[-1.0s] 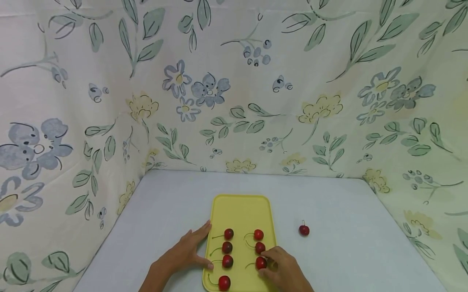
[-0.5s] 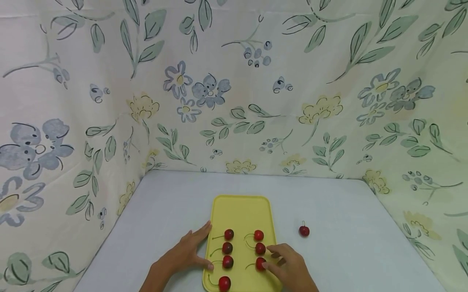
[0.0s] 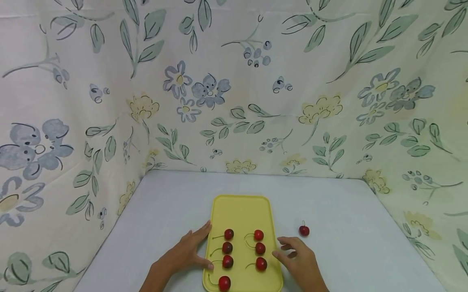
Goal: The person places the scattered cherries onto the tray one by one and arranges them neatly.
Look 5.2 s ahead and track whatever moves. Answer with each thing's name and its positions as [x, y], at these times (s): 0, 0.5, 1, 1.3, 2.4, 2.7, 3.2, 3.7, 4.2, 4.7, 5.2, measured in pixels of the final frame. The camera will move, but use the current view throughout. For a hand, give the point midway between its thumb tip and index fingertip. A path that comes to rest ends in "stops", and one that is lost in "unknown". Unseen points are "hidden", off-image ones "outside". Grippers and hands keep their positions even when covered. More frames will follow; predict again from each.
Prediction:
dark red cherry: [304, 230] [304, 230] [304, 230] [303, 230] [304, 230] [304, 230] [305, 231] [301, 234] [298, 237] [294, 242] [285, 251]
right hand: [275, 248] [287, 239] [297, 234] [301, 232] [305, 231] [304, 231] [304, 232] [300, 235] [295, 238] [292, 243] [283, 252]

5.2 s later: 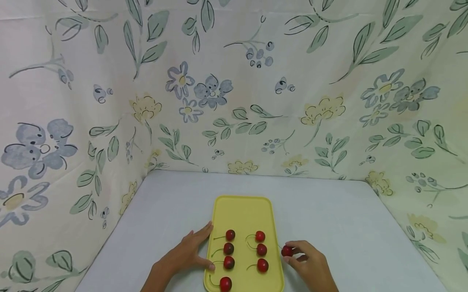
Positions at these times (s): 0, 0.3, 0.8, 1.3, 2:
dark red cherry: [287, 252] [281, 258] [271, 275] [268, 284] [266, 285]
right hand: [284, 254] [278, 261] [267, 278] [263, 287] [259, 290]

